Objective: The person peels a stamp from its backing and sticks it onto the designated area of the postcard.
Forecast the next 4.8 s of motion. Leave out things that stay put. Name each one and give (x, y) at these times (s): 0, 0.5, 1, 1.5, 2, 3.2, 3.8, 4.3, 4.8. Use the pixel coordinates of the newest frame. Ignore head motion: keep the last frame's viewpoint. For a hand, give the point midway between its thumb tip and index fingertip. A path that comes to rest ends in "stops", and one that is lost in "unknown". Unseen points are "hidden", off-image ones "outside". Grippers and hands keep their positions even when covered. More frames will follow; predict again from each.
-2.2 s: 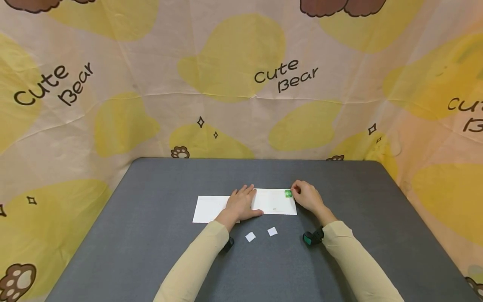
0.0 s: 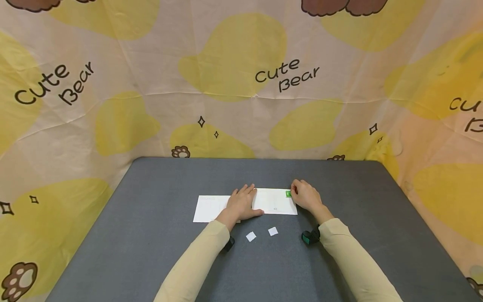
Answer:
right hand: (290, 191) (290, 191) (290, 191) (293, 187) (291, 191) (283, 201) (284, 198) (285, 202) (285, 203)

